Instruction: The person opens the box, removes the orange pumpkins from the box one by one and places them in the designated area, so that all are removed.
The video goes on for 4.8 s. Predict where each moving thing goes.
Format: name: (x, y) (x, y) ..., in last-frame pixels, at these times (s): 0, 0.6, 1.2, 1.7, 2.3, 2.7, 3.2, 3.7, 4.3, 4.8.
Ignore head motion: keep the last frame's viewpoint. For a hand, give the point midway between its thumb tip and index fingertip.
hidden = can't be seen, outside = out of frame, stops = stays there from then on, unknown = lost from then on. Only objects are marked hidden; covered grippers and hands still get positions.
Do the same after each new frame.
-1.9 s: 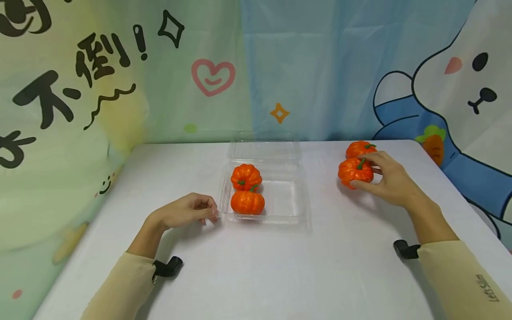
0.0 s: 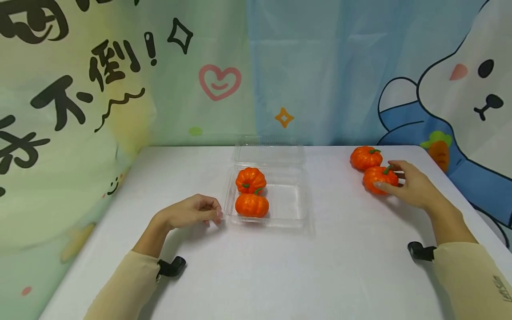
right hand: (384, 172) (378, 167) (358, 165) (340, 161) (326, 164) (315, 163) (299, 171) (283, 177) (270, 187) (267, 193)

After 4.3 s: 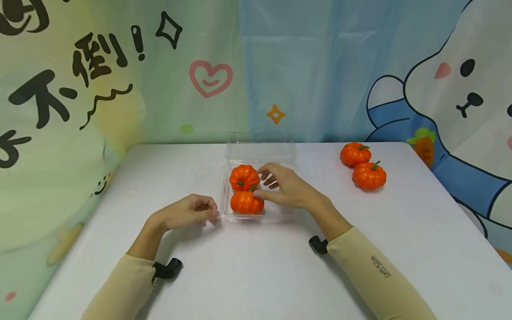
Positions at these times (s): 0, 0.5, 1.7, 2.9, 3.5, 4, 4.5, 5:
orange toy pumpkin: (247, 202) (247, 202) (248, 200) (263, 188) (277, 180) (293, 177) (309, 177) (323, 179)
right hand: (263, 184) (260, 190) (255, 193) (272, 189) (285, 183) (302, 181) (318, 181) (332, 183)

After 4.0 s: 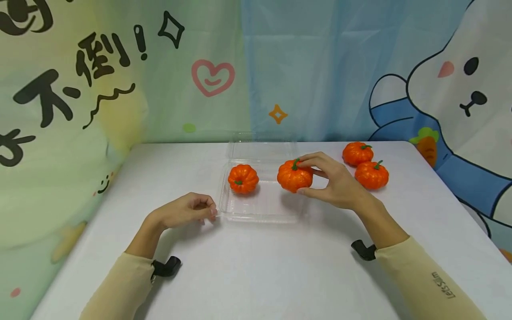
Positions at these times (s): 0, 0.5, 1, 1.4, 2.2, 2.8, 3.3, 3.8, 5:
orange toy pumpkin: (294, 176) (311, 176) (326, 178) (337, 180) (358, 187) (372, 191) (379, 197) (384, 199) (383, 202)
right hand: (304, 180) (320, 180) (334, 182) (345, 184) (366, 192) (379, 196) (386, 200) (390, 201) (373, 183)

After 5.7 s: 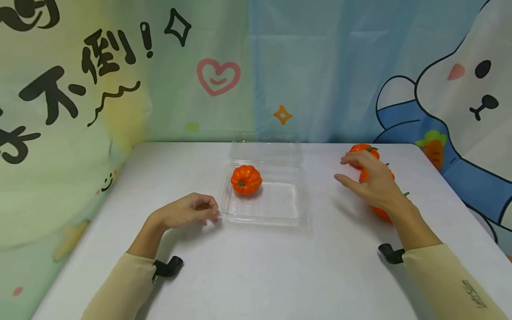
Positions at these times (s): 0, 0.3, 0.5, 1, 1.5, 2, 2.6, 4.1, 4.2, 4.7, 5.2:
orange toy pumpkin: (246, 180) (246, 180) (246, 180) (246, 180) (246, 180) (246, 180) (246, 180) (244, 186) (244, 187) (252, 184) (262, 181)
right hand: (343, 171) (332, 169) (324, 168) (306, 168) (292, 170) (278, 171) (264, 179) (252, 188) (251, 188) (258, 184) (269, 182)

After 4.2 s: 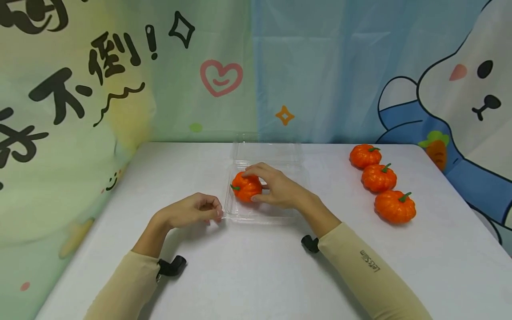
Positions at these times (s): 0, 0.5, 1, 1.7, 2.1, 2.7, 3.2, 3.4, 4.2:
orange toy pumpkin: (246, 187) (254, 183) (264, 180) (284, 176) (298, 174) (320, 179) (340, 180) (345, 181) (365, 192)
right hand: (254, 187) (261, 184) (271, 182) (291, 178) (307, 176) (330, 181) (351, 183) (356, 184) (377, 196)

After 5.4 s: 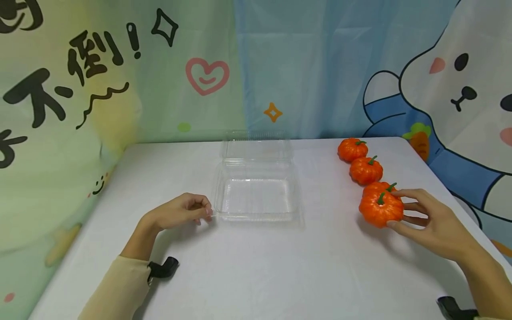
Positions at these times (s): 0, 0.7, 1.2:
orange toy pumpkin: (381, 207) (397, 226) (398, 230)
right hand: (391, 208) (406, 222) (410, 225)

